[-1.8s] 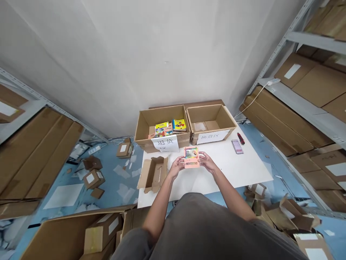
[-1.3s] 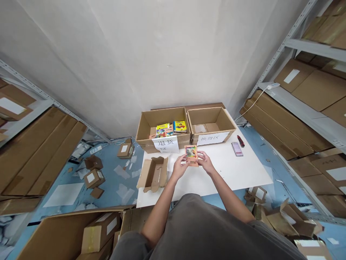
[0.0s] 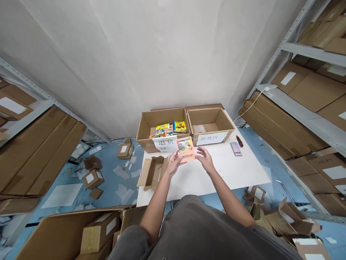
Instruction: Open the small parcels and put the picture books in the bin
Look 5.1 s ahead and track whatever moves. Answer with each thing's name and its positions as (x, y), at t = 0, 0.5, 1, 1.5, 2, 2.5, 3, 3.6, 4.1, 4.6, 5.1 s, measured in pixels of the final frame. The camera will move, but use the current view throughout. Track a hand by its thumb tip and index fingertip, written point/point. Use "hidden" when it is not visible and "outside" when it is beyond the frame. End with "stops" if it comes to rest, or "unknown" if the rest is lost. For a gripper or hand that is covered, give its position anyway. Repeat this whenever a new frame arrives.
pink picture book: (186, 149) (190, 151) (176, 141) (179, 128) stops
small open cardboard box: (152, 173) (152, 173) (152, 173) (152, 173) (152, 173) (152, 173) (152, 173) (156, 173) (159, 176) (162, 176) (190, 163)
white foam wrapping sheet: (182, 178) (182, 178) (182, 178) (182, 178) (182, 178) (181, 169) (185, 178) (173, 162) (161, 172) (162, 177) (190, 164)
left hand: (183, 156)/(182, 147) (187, 159)/(184, 148) (170, 145)/(167, 138) (169, 128)/(168, 122) (167, 135)/(167, 129) (181, 173)/(179, 165) (183, 178)/(186, 176) (155, 181)/(153, 174) (157, 194)/(156, 189) (158, 192)/(158, 193) (186, 180)/(186, 180)
right hand: (194, 156)/(197, 148) (198, 156)/(198, 148) (182, 140)/(181, 134) (178, 125)/(180, 122) (183, 132)/(184, 130) (189, 173)/(187, 167) (192, 183)/(192, 172) (174, 163)/(174, 159) (154, 188)/(153, 180) (166, 192)/(166, 189) (196, 181)/(195, 179)

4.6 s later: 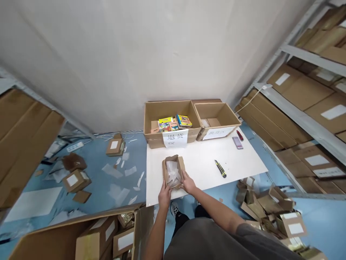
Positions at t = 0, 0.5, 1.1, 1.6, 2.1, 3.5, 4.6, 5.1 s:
small open cardboard box: (174, 172) (207, 157) (304, 172) outside hidden hidden hidden hidden
white foam wrapping sheet: (173, 173) (208, 158) (309, 174) outside hidden hidden hidden hidden
small taped cardboard parcel: (96, 240) (96, 240) (96, 240) (96, 240) (96, 240) (96, 240) (92, 246) (110, 231)
left hand: (173, 188)/(173, 189) (205, 173)/(205, 173) (296, 184)/(295, 183) outside (329, 202)/(333, 195) outside (100, 246)/(82, 252) (118, 239)/(114, 240)
right hand: (180, 188)/(179, 184) (214, 174)/(212, 172) (309, 191)/(309, 189) outside outside (150, 239)/(135, 235) (108, 239)/(93, 236) (117, 225)/(123, 212)

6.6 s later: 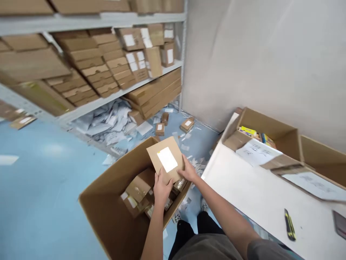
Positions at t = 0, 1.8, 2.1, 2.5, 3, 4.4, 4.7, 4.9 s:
small taped cardboard parcel: (167, 160) (273, 183) (271, 181) (289, 195) (297, 193) (294, 189) (298, 191) (298, 190)
left hand: (171, 178)/(162, 167) (252, 194)/(260, 182) unknown
right hand: (179, 171)/(183, 153) (267, 200)/(273, 192) (263, 201)/(268, 190) (296, 188)/(297, 185) (291, 210)/(295, 197) (296, 184)/(299, 180) (296, 197)/(300, 187) (293, 207)/(296, 194)

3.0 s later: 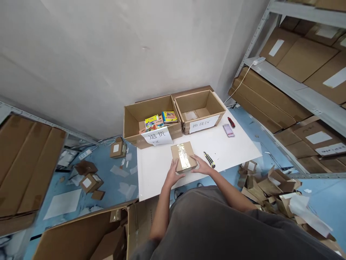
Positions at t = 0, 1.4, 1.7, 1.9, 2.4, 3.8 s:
left hand: (184, 171)/(177, 157) (177, 153)/(169, 147) (182, 161)/(173, 151) (182, 166)/(176, 156) (176, 153)/(168, 150) (177, 163)/(171, 145)
right hand: (191, 168)/(190, 154) (186, 145)/(189, 138) (190, 155)/(189, 144) (192, 163)/(190, 152) (181, 147)/(183, 139) (208, 161)/(209, 156)

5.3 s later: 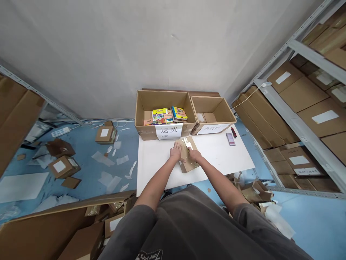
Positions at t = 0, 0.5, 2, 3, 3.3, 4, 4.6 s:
small taped cardboard parcel: (188, 153) (189, 154) (187, 163) stops
black and yellow utility knife: hidden (198, 168) (217, 161) (223, 169) (220, 164) (216, 164) (213, 164)
left hand: (185, 163)/(183, 146) (185, 163)/(183, 145) (198, 174)/(196, 161) (199, 169)/(195, 155) (196, 162)/(190, 149) (196, 162)/(192, 152) (197, 161)/(189, 151)

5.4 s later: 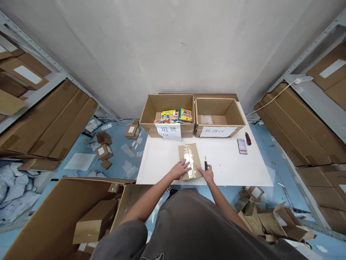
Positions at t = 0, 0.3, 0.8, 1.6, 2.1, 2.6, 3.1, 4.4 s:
small taped cardboard parcel: (190, 161) (190, 160) (180, 160) stops
black and yellow utility knife: (206, 165) (205, 164) (200, 153) (204, 174) (203, 170) (202, 174) (202, 167) hidden
left hand: (180, 176)/(191, 168) (184, 176)/(192, 167) (189, 172)/(190, 159) (190, 174)/(188, 161) (189, 174)/(188, 160) (190, 173)/(188, 160) (187, 161)/(187, 151) (188, 159)/(184, 150)
right hand: (199, 167)/(205, 165) (198, 167)/(204, 164) (197, 153)/(197, 156) (199, 171)/(201, 173) (199, 167)/(201, 169) (198, 171)/(200, 174) (202, 168)/(200, 168) unknown

